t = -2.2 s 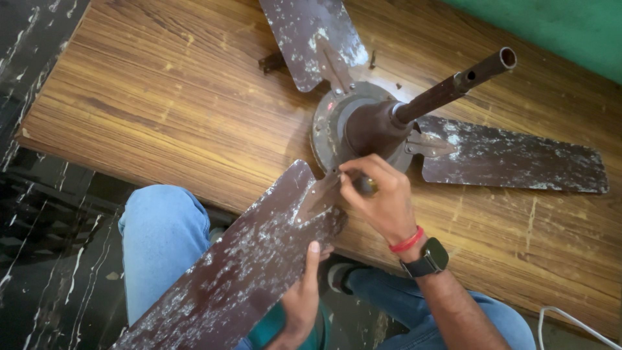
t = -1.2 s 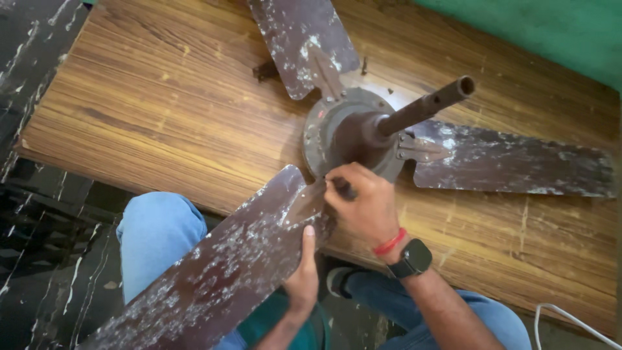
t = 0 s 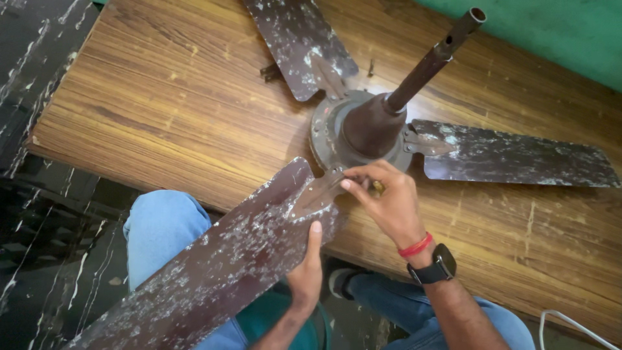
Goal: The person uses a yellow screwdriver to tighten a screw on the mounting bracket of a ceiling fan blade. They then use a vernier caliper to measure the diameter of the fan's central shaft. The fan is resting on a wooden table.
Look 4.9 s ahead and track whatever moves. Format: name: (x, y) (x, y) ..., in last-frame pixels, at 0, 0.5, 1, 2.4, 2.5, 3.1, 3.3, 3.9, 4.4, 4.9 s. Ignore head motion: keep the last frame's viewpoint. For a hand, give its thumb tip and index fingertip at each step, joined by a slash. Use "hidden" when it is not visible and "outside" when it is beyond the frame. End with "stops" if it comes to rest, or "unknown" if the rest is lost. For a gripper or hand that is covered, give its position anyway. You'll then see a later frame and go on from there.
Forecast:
yellow screwdriver: (374, 186) (373, 187) (370, 183) (376, 181) (373, 181) (373, 178) (372, 179) (368, 183) (365, 186) (361, 178)
loose brown fan blade: (216, 267) (216, 266) (221, 258) (241, 239) (240, 239) (248, 239) (242, 238) (233, 240) (236, 247) (239, 252)
left hand: (315, 229)/(304, 217) (332, 255)/(333, 258) (332, 284)/(304, 186) (319, 252)/(332, 162) (321, 254)/(331, 165) (324, 250)/(329, 164) (323, 250)/(326, 164) (312, 250)/(320, 172) stops

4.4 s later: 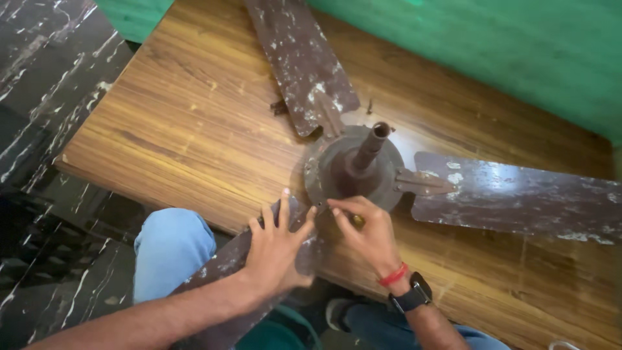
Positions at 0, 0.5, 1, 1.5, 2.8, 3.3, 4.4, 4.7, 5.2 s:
yellow screwdriver: (357, 220) (353, 213) (355, 212) (352, 214) hidden hidden hidden hidden (352, 204)
right hand: (336, 210)/(331, 199) (332, 207)/(333, 197) (331, 206)/(334, 196) (330, 207)/(331, 196) (324, 208)/(320, 199) (322, 209)/(320, 199) (323, 207)/(322, 197) (347, 211)/(329, 188) (356, 199)/(351, 188)

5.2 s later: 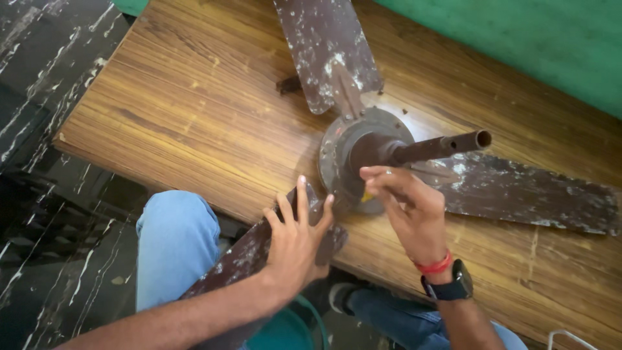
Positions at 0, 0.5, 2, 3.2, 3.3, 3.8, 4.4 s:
yellow screwdriver: (370, 193) (373, 179) (355, 189) stops
right hand: (374, 189)/(370, 177) (375, 187)/(385, 152) (364, 192)/(354, 178) (359, 196)/(361, 185) (358, 195)/(361, 184) (360, 196)/(362, 186) (363, 194)/(366, 185)

